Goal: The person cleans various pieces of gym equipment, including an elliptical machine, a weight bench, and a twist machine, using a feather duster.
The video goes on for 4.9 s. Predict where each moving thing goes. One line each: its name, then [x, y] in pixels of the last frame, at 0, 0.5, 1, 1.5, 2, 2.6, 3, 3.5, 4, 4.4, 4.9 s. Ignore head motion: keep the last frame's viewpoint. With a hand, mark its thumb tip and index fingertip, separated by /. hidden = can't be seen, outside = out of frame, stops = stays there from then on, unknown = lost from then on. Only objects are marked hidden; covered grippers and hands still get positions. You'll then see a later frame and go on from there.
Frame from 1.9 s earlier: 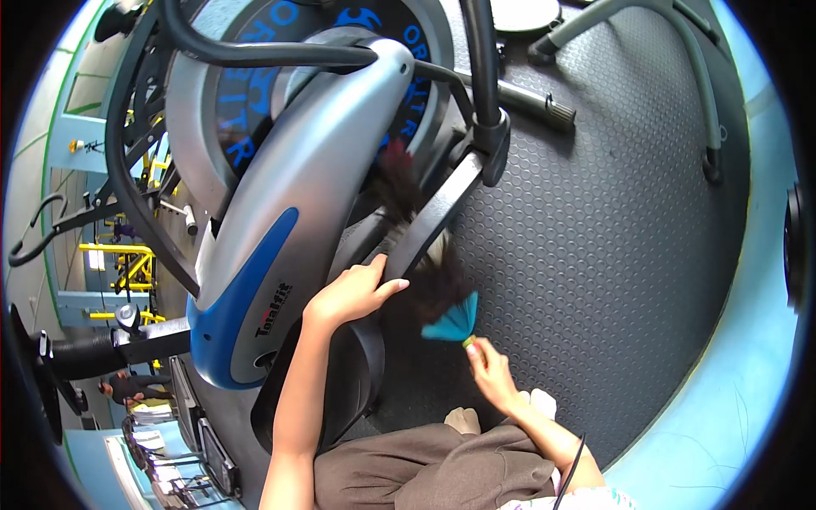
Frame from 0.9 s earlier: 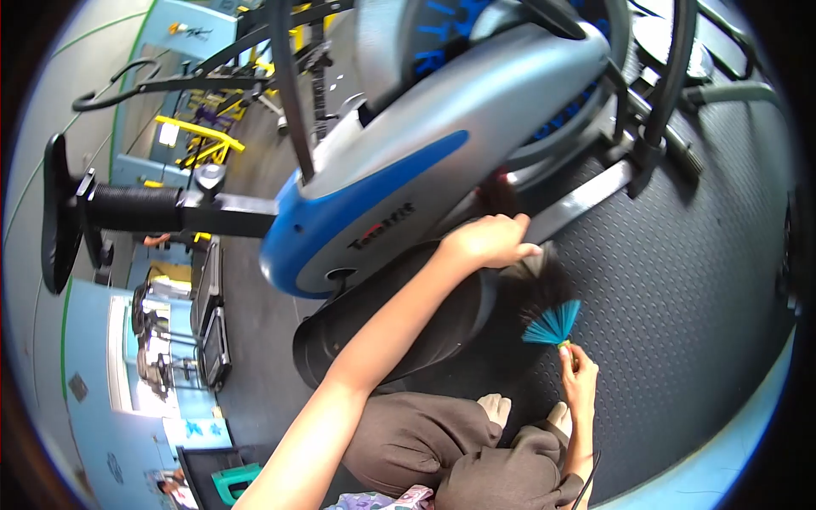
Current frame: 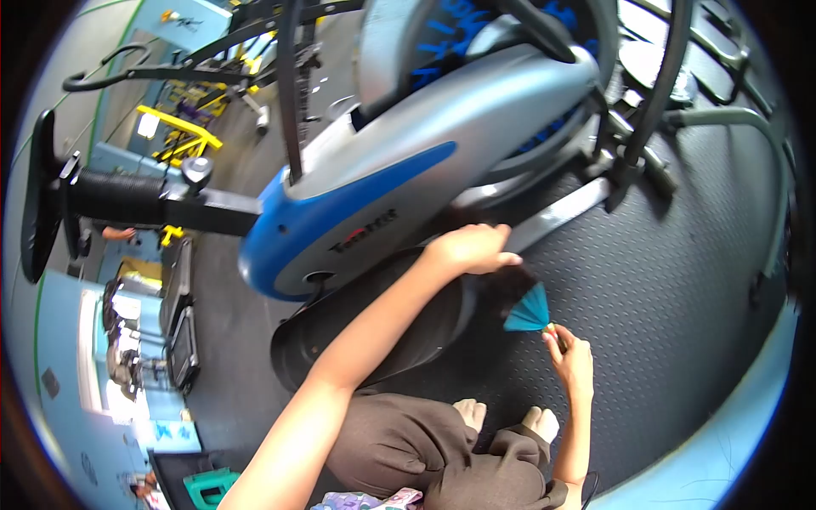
feather duster with teal collar: [504, 288] [690, 296] hidden hidden hidden hidden hidden hidden hidden hidden hidden
left hand: [518, 264]/[492, 244] [522, 264]/[492, 245] [520, 263]/[493, 242] [521, 262]/[492, 243] [550, 227]/[535, 197] unknown
right hand: [552, 336]/[559, 329] [679, 423]/[689, 414] unknown

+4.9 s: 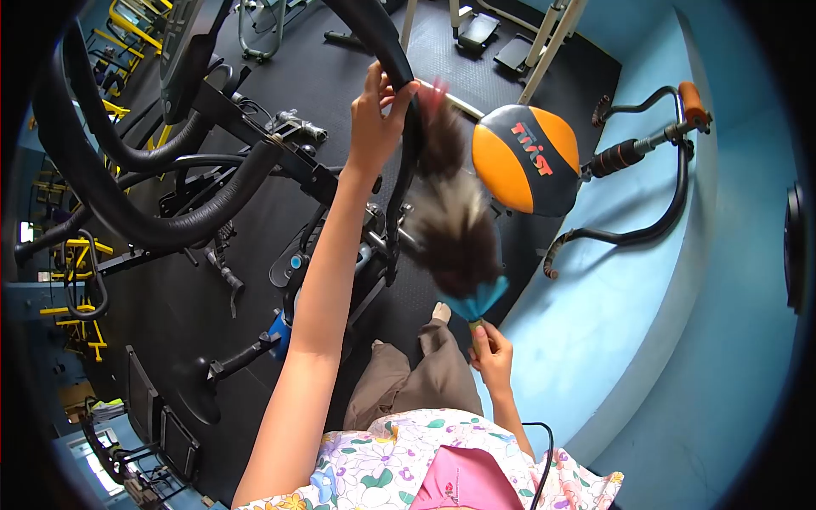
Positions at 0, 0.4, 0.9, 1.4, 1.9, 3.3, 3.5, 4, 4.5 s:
feather duster with teal collar: [453, 214] [415, 261] [418, 260] [429, 249] [444, 272] [407, 220] [384, 200] [423, 222] [388, 176]
left hand: [417, 84]/[400, 66] [419, 87]/[400, 67] [413, 86]/[401, 73] [417, 90]/[407, 71] [417, 88]/[408, 68] [414, 88]/[400, 60] [404, 91]/[415, 71] [411, 104]/[415, 103] [422, 90]/[410, 71]
right hand: [474, 329]/[467, 325] [442, 341]/[437, 343] [439, 338]/[435, 339] [461, 317]/[465, 316] [475, 332]/[480, 328] [447, 263]/[449, 261] [423, 239]/[423, 238] [470, 254]/[471, 256] [432, 201]/[435, 205]

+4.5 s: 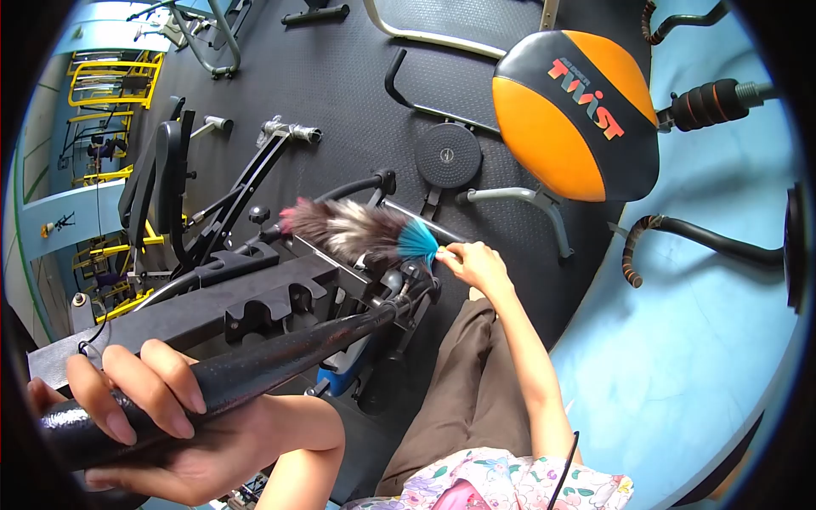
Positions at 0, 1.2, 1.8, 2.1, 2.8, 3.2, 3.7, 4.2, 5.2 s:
feather duster with teal collar: [362, 232] [342, 230] [383, 244] [386, 233] [391, 260] [420, 231] [444, 248] [654, 175] [630, 72]
left hand: [100, 480]/[56, 367] [227, 333]/[234, 319] [235, 332]/[235, 323] [235, 334]/[237, 324] [229, 327]/[230, 315] [234, 322]/[224, 314] [238, 319]/[233, 308] [506, 294]/[495, 275] [549, 160]/[518, 132]
right hand: [442, 256]/[451, 253] [428, 237]/[434, 234] [467, 251]/[471, 247] [468, 248]/[470, 242] [458, 290]/[463, 285] [463, 272]/[469, 270] [478, 285]/[485, 284] [628, 255]/[618, 259] [623, 132]/[614, 145]

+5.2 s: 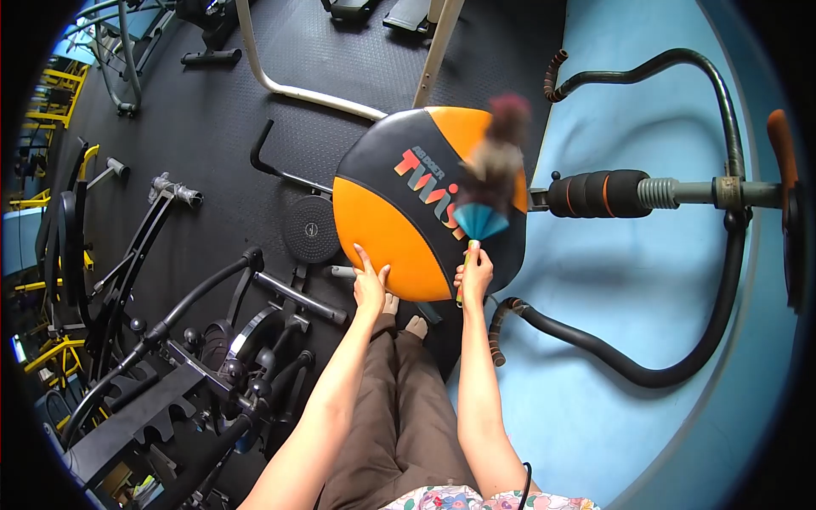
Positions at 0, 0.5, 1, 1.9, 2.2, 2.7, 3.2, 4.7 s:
feather duster with teal collar: [493, 166] [506, 195] [517, 236] [444, 275] [426, 251] [559, 219] [656, 226] [765, 321]
right hand: [469, 242]/[459, 253] [481, 272]/[476, 280] [491, 311]/[490, 316] [459, 352]/[463, 351] [454, 332]/[458, 331] [559, 304]/[546, 318] [626, 345]/[609, 348] [695, 446]/[681, 446]

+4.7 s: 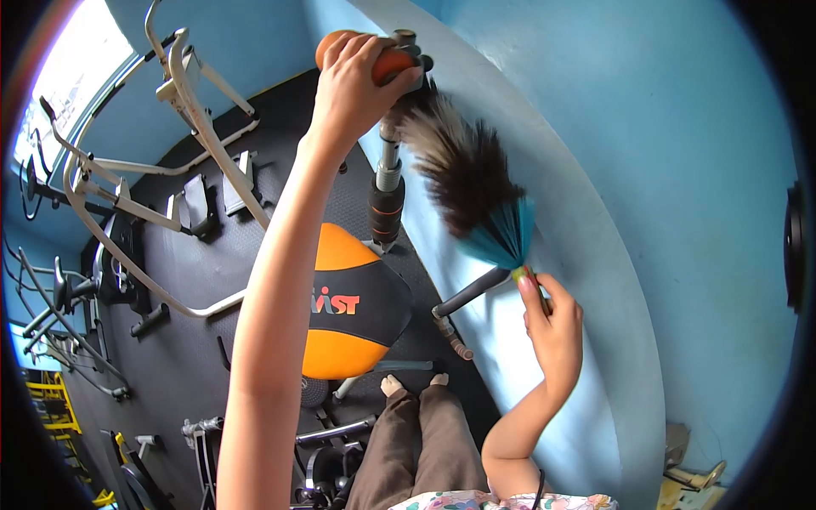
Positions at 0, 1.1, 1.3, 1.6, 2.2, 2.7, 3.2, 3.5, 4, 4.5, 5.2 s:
feather duster with teal collar: [453, 153] [514, 105] [451, 117] [475, 136] [548, 215] [457, 116] [478, 47] [494, 151] [424, 243] [446, 259] [410, 267]
left hand: [415, 72]/[391, 37] [415, 82]/[394, 46] [415, 81]/[395, 46] [415, 82]/[394, 43] [414, 81]/[394, 46] [409, 83]/[391, 43] [410, 84]/[375, 44] [405, 83]/[361, 44] [409, 88]/[397, 44] [418, 85]/[394, 47] [425, 86]/[401, 54]
right hand: [524, 283]/[526, 293] [557, 229]/[557, 234] [516, 201]/[521, 212] [587, 241]/[588, 251] [652, 318]/[649, 319] [555, 196]/[559, 210] [590, 156]/[589, 172] [602, 248]/[600, 257] [465, 364]/[459, 371] [461, 353]/[453, 364] [432, 309]/[431, 325]

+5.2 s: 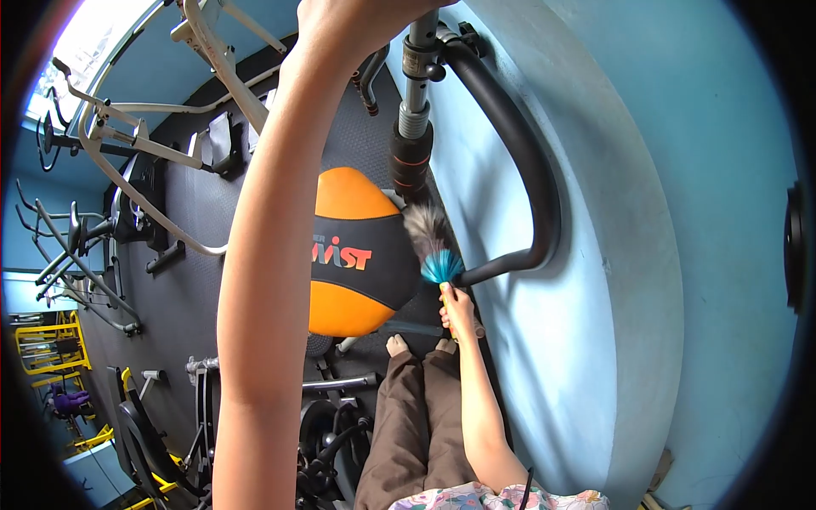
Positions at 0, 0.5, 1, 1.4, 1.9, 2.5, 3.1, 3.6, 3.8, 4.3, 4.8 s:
feather duster with teal collar: [428, 229] [429, 236] [429, 246] [424, 250] [402, 222] [510, 306] [553, 320] [489, 334] [500, 361] [491, 338] [483, 329]
left hand: outside outside [456, 7]/outside [372, 126]/[334, 93] [395, 300]/[374, 267] [399, 299]/[378, 267] [470, 282]/[467, 274] [463, 287]/[456, 264] [463, 290]/[451, 264] [483, 281]/[477, 259] [484, 281]/[469, 265]
right hand: [446, 282]/[442, 299] [446, 297]/[446, 313] [459, 302]/[463, 312] [456, 309]/[460, 317] [433, 274]/[439, 282] [507, 387]/[506, 395] [526, 408]/[521, 415] [515, 412]/[513, 421] [511, 427]/[511, 435] [508, 399]/[504, 407] [487, 374]/[481, 385]

